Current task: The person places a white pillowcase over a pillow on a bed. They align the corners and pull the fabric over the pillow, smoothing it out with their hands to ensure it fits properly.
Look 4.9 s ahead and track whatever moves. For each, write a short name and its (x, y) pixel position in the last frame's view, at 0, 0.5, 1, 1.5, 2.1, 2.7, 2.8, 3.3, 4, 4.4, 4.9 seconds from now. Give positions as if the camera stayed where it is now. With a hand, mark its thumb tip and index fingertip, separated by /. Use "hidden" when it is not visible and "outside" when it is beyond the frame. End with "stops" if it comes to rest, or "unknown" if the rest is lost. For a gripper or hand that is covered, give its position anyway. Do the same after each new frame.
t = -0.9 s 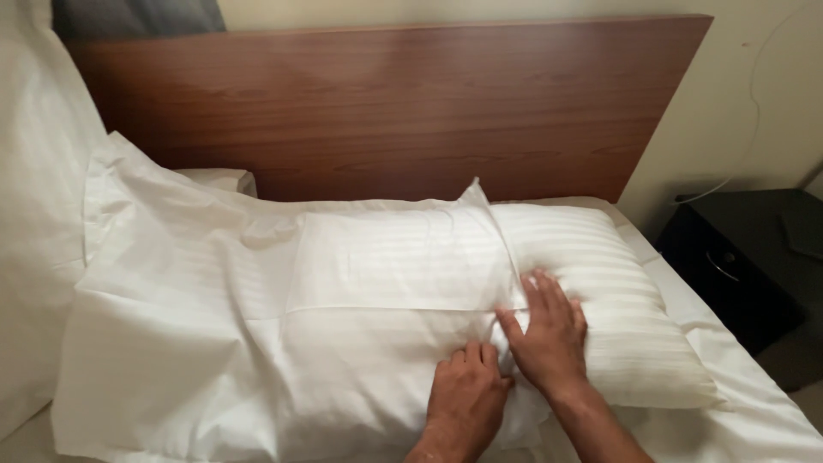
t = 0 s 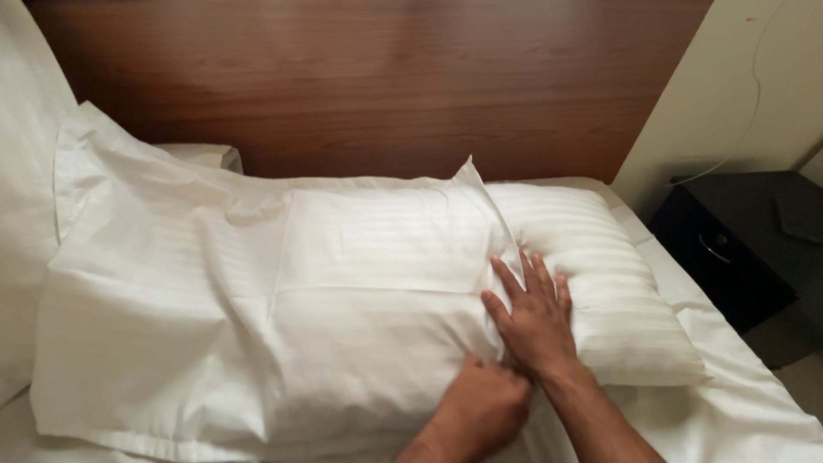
white pillowcase: (276, 302) (274, 309) (277, 292) (298, 281) (300, 282) (298, 274) (301, 275) (285, 273) (349, 244) (284, 119) (271, 301)
white striped pillow: (579, 277) (579, 277) (579, 277) (579, 277) (579, 277) (579, 277) (579, 277) (579, 277) (557, 236) (581, 107) (459, 269)
left hand: (520, 396)/(520, 392) (499, 341)/(467, 324) (519, 242)/(479, 246) (525, 233)/(522, 232) (487, 181)/(480, 193) (508, 181)/(505, 185) (506, 169)/(497, 180) (443, 189)/(416, 198) (440, 175)/(425, 140) (402, 170)/(407, 147) (379, 370)/(370, 371)
right hand: (485, 296)/(496, 259) (497, 284)/(528, 245) (507, 294)/(508, 272) (499, 294)/(503, 270) (492, 292)/(500, 275) (487, 292)/(500, 278) (489, 290)/(496, 278) (517, 278)/(513, 260) (497, 275)/(522, 247) (521, 251)/(537, 236) (479, 289)/(484, 291)

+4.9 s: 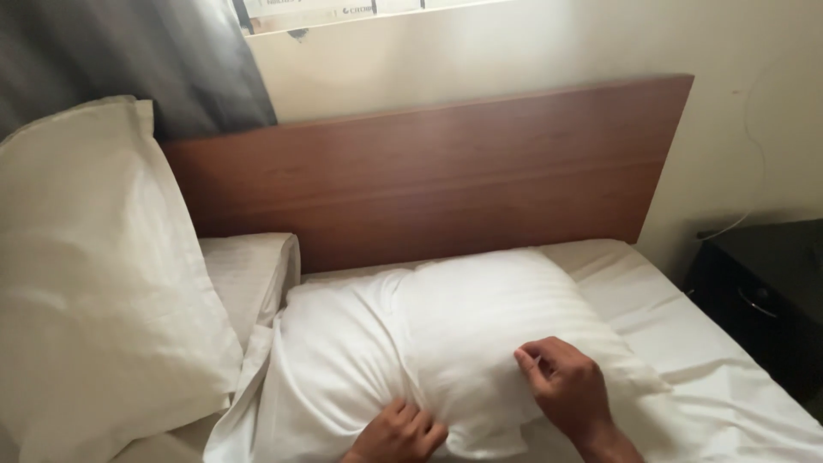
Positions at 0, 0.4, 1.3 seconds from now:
white pillowcase: (334, 367) (331, 376) (333, 393)
left hand: (432, 435)/(423, 435) (428, 457)/(426, 452) (239, 334)/(230, 345)
right hand: (522, 352)/(527, 354) (441, 427)/(441, 367) (400, 453)/(428, 368)

